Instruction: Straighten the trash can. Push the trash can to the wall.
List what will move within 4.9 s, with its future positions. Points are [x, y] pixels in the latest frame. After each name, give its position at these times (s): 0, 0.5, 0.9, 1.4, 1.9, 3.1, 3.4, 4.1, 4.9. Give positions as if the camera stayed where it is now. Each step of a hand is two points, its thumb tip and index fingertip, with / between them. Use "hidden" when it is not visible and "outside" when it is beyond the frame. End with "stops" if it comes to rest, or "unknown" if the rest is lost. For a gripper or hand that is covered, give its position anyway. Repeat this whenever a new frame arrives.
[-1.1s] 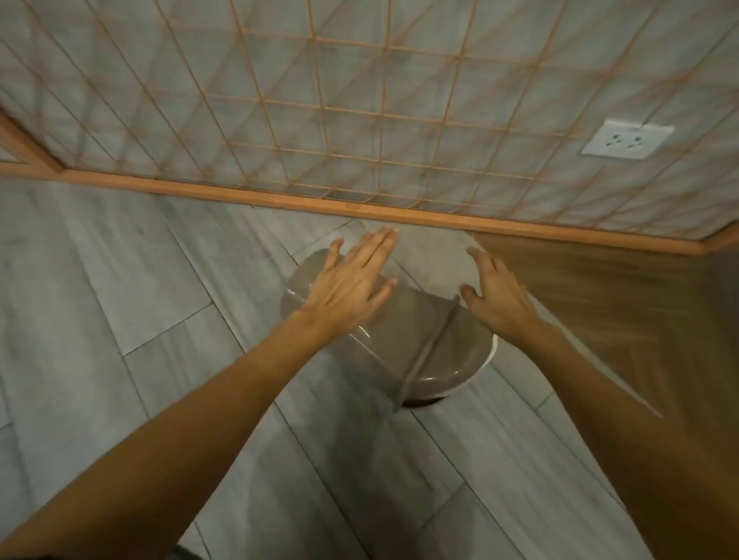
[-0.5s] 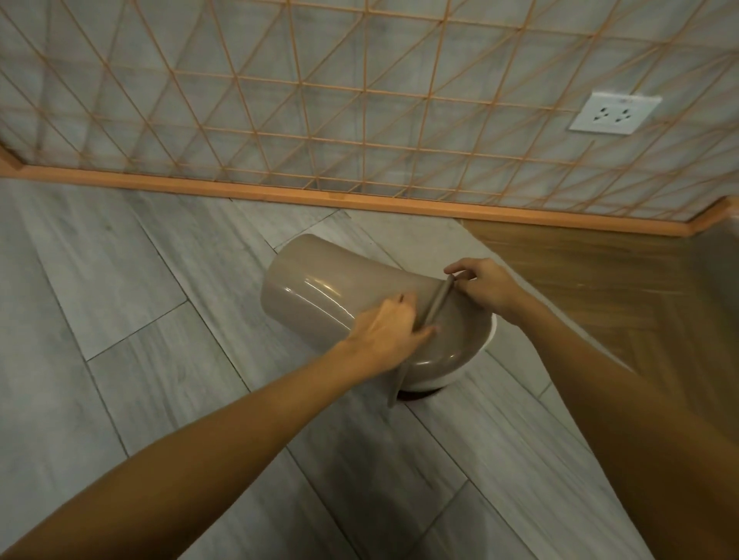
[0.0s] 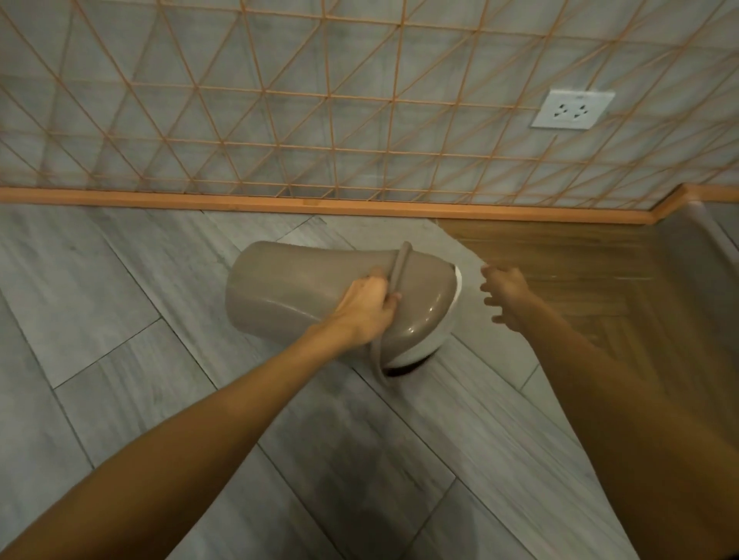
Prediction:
taupe trash can with white swing lid: [346, 303] [357, 276] [345, 257] [297, 290] [257, 304] [276, 206] [285, 185] [287, 179] [284, 184]
left hand: [399, 291]/[384, 292] [364, 236]/[357, 243] [309, 212]/[306, 224] [219, 260]/[230, 271] [174, 274]/[203, 284] [265, 236]/[243, 176] [273, 212]/[252, 156] [271, 194]/[252, 147] [261, 207]/[222, 155]
right hand: [482, 269]/[482, 275] [459, 263]/[444, 287] [441, 216]/[426, 242] [376, 243]/[381, 235] [321, 238]/[339, 226] [314, 247]/[354, 139] [319, 220]/[361, 120] [321, 210]/[364, 115] [336, 204]/[361, 122]

